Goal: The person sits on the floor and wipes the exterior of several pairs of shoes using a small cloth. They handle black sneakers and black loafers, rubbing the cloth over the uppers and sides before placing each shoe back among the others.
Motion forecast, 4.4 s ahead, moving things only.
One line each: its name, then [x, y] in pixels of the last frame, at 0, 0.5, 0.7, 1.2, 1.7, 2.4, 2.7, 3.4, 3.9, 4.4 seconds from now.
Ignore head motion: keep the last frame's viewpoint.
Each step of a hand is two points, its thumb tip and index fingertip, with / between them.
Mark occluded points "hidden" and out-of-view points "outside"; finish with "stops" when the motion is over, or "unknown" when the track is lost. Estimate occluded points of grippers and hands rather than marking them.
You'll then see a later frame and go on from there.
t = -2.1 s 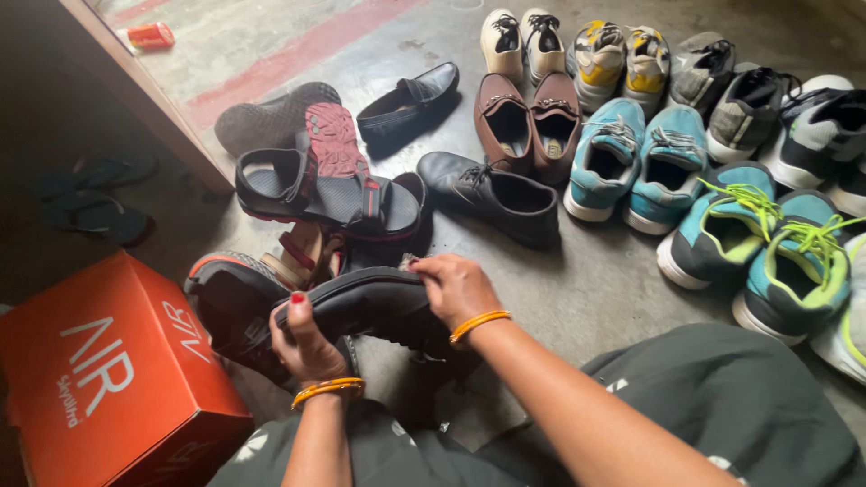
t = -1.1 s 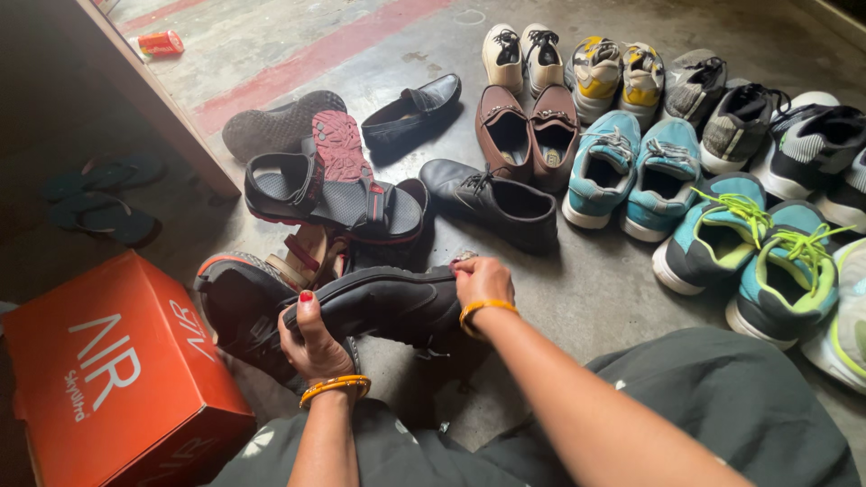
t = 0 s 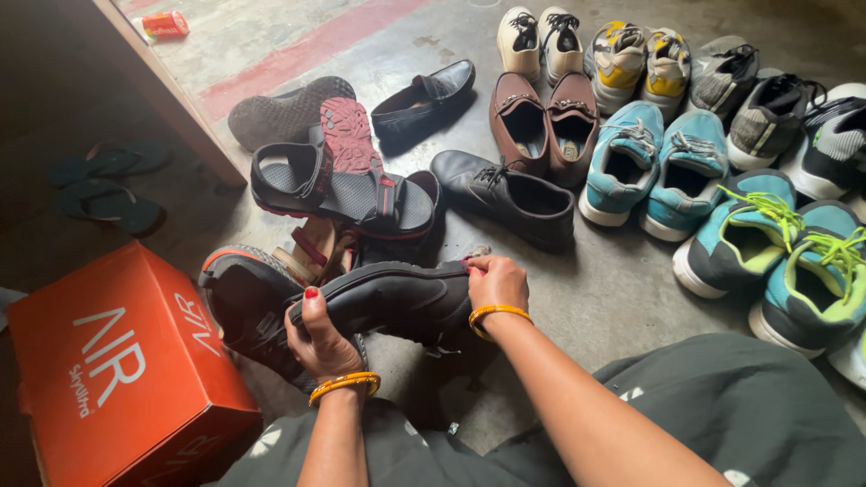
black leather lace-up shoe: [390, 302] [385, 300] [387, 301] [392, 294] [372, 295] [387, 293] [413, 299] [423, 291] [426, 296] [488, 279]
small red and grey cloth: [475, 257] [457, 254] [474, 260] [467, 246] [466, 259] [448, 255] [529, 283] [503, 254] [521, 253] [580, 218]
left hand: [307, 295]/[325, 298] [303, 293]/[320, 289] [297, 297]/[314, 288] [302, 293]/[320, 284] [293, 294]/[309, 290] [386, 281]/[355, 293] [395, 274]/[395, 282] [400, 270]/[419, 266] [401, 271]/[421, 268] [415, 271]/[467, 279]
right hand: [473, 270]/[472, 266] [457, 269]/[452, 264] [475, 268]/[474, 264] [472, 260]/[469, 253] [411, 258]/[405, 255] [467, 259]/[462, 252] [535, 264]/[530, 259] [506, 256]/[534, 246] [557, 266]/[553, 263] [621, 223]/[570, 210]

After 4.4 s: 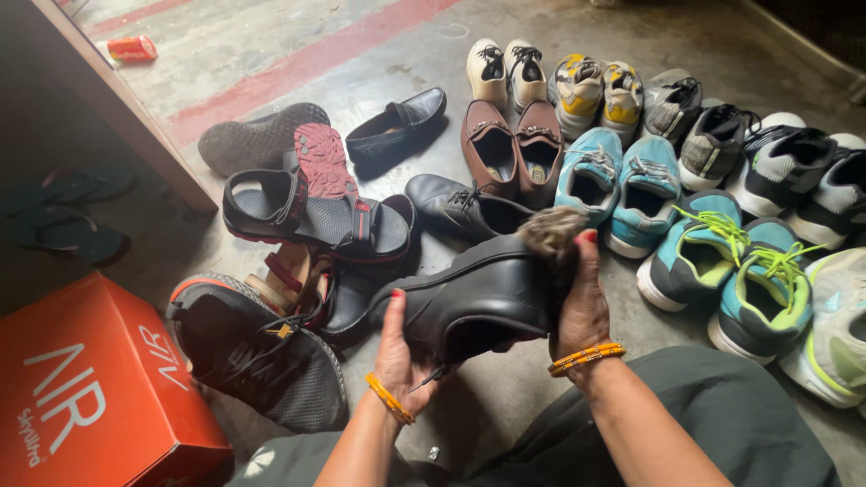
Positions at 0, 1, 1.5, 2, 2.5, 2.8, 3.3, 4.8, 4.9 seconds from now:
black leather lace-up shoe: [467, 298] [390, 303] [380, 285] [386, 281] [397, 281] [368, 301] [318, 313] [344, 335] [340, 326]
small red and grey cloth: [552, 237] [383, 259] [465, 286] [420, 230] [423, 233] [405, 237] [340, 259] [346, 276] [362, 272]
left hand: [394, 292]/[446, 298] [411, 312]/[359, 255] [373, 288]/[308, 232] [378, 285]/[336, 225] [408, 291]/[350, 236] [361, 309]/[309, 252] [299, 328]/[255, 277] [319, 325]/[302, 293] [314, 325]/[301, 295]
right hand: [590, 241]/[543, 229] [409, 227]/[415, 228] [464, 219]/[465, 233] [433, 249]/[428, 230] [428, 238]/[423, 221] [412, 251]/[410, 238] [343, 267]/[336, 251] [373, 295]/[359, 285] [377, 288]/[366, 277]

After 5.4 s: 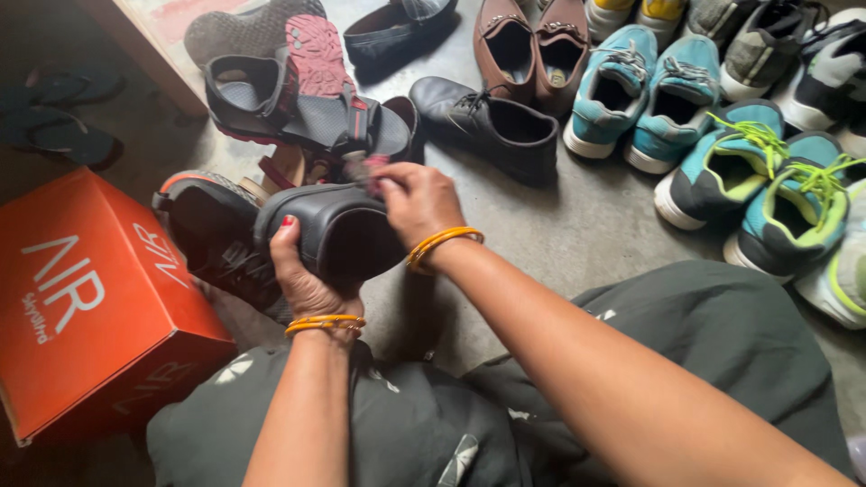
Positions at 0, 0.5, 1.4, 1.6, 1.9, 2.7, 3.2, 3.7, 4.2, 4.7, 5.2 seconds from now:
black leather lace-up shoe: [338, 233] [375, 224] [396, 215] [389, 218] [390, 219] [401, 221] [405, 218] [401, 219] [399, 218] [376, 226] [394, 217]
small red and grey cloth: [367, 170] [451, 190] [483, 189] [428, 185] [407, 173] [457, 174] [483, 164] [476, 164] [485, 159] [465, 179] [475, 164]
left hand: [288, 224]/[316, 203] [309, 216]/[335, 196] [338, 210]/[365, 196] [349, 214]/[373, 196] [357, 216]/[329, 194] [366, 226]/[348, 198] [351, 221]/[336, 198] [347, 220]/[352, 204] [345, 220]/[349, 203] [344, 218]/[356, 203] [336, 213]/[356, 204]
right hand: [385, 181]/[382, 174] [462, 209]/[458, 198] [482, 205]/[475, 195] [448, 193]/[435, 173] [430, 213]/[409, 191] [453, 182]/[448, 176] [480, 165]/[477, 157] [479, 168]/[472, 157] [467, 170]/[459, 161] [419, 190]/[404, 175] [471, 181]/[467, 155]

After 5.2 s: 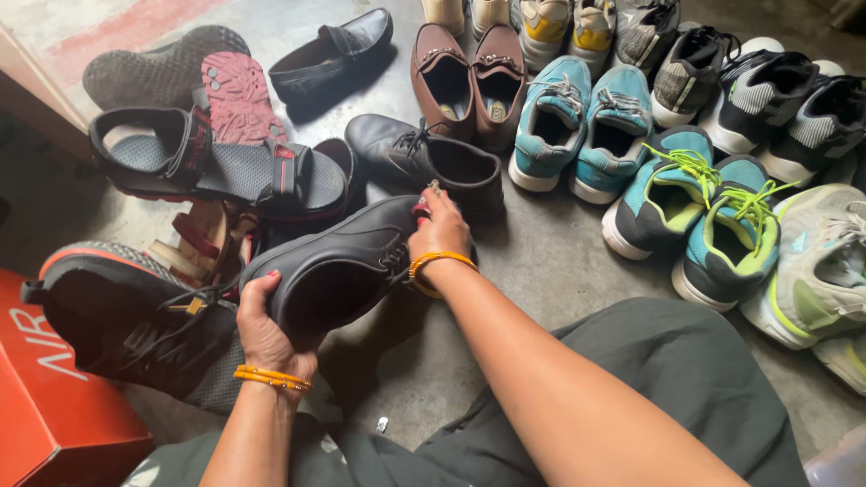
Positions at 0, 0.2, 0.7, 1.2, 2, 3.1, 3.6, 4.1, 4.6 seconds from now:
black leather lace-up shoe: [341, 268] [335, 272] [350, 268] [392, 270] [405, 279] [398, 283] [416, 284] [417, 274] [402, 293]
small red and grey cloth: [428, 200] [424, 208] [439, 222] [489, 249] [482, 240] [392, 256] [353, 279] [316, 327] [395, 293]
left hand: [273, 271]/[297, 256] [276, 271]/[302, 259] [271, 273]/[303, 263] [297, 274]/[347, 278] [307, 305]/[315, 319] [333, 297]/[315, 290] [354, 366]/[324, 310] [337, 340]/[316, 312] [354, 354]/[325, 306]
right hand: [425, 218]/[418, 190] [403, 245]/[377, 210] [453, 292]/[427, 233] [509, 253]/[494, 249] [485, 250]/[477, 240] [403, 297]/[393, 255] [373, 293]/[352, 268] [350, 342]/[311, 331] [413, 291]/[397, 284]

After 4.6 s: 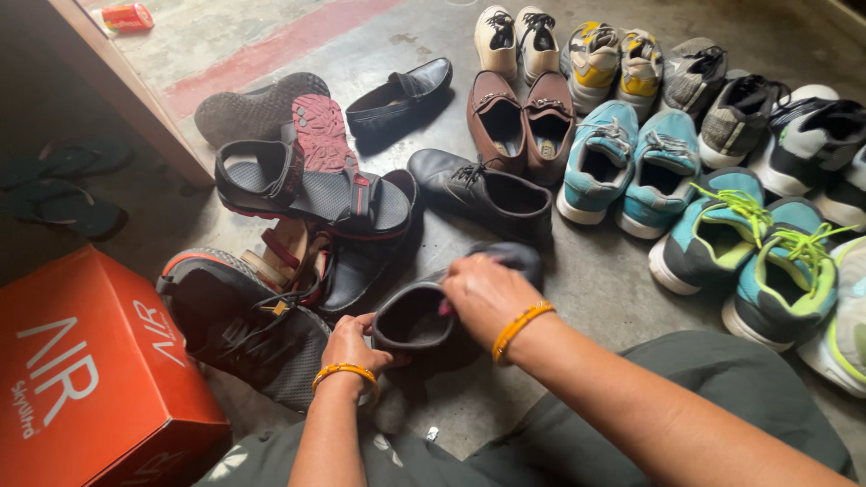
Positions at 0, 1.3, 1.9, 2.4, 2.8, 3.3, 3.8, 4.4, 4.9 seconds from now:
black leather lace-up shoe: [449, 308] [460, 293] [411, 250] [466, 226] [450, 209] [454, 172] stops
black leather lace-up shoe: [482, 193] [486, 190] [554, 294] [539, 303] [539, 298] [540, 301] [512, 323] [504, 320] [476, 313]
small red and grey cloth: [447, 306] [541, 256] [527, 369] [507, 389] [505, 394] [505, 397] [443, 411] [559, 319] [564, 309]
left hand: [403, 362]/[378, 317] [423, 353]/[401, 334] [393, 303]/[351, 312] [461, 265]/[427, 274] [442, 263]/[417, 268] [472, 229]/[442, 199] [469, 318]/[465, 345] [467, 294]/[490, 313] [487, 308]/[480, 341]
right hand: [463, 306]/[448, 298] [560, 250]/[532, 208] [529, 372]/[530, 349] [509, 402]/[518, 377] [510, 401]/[520, 380] [507, 405]/[518, 382] [444, 416]/[440, 381] [573, 305]/[565, 292] [561, 323]/[567, 292]

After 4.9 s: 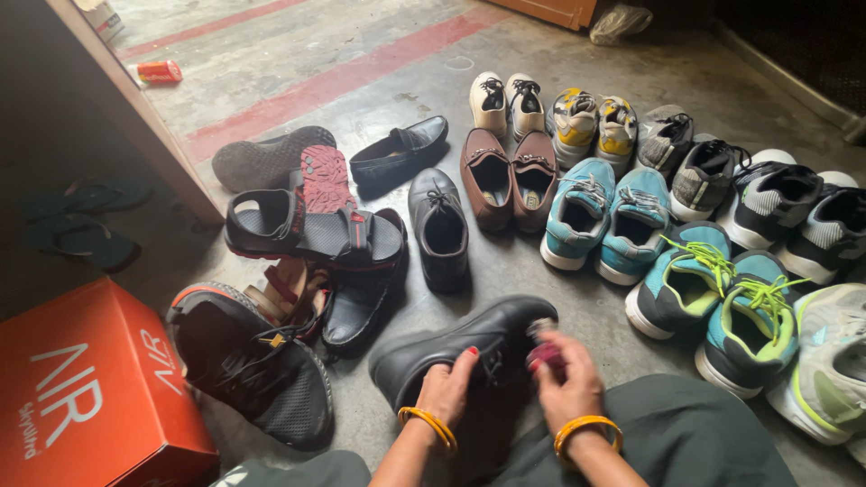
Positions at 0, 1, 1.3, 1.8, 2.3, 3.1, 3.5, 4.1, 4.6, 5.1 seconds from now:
black leather lace-up shoe: [460, 354] [459, 373] [473, 354] [452, 348] [419, 328] [424, 327] [430, 323] [436, 322] [431, 327] [426, 327]
small red and grey cloth: [544, 352] [514, 329] [436, 341] [460, 317] [440, 289] [433, 296] [504, 274] [519, 276] [513, 266] [500, 274]
left hand: [471, 350]/[466, 383] [485, 394]/[460, 392] [465, 396]/[454, 384] [456, 367]/[430, 380] [434, 356]/[420, 370] [433, 350]/[421, 353] [436, 348]/[422, 354] [437, 349]/[420, 373] [437, 346]/[421, 352] [436, 348]/[420, 363]
right hand: [541, 366]/[546, 335] [532, 364]/[505, 346] [443, 373]/[426, 357] [480, 346]/[459, 335] [424, 332]/[413, 321] [443, 324]/[424, 300] [497, 303]/[486, 268] [518, 296]/[518, 259] [518, 293]/[510, 260] [489, 308]/[477, 269]

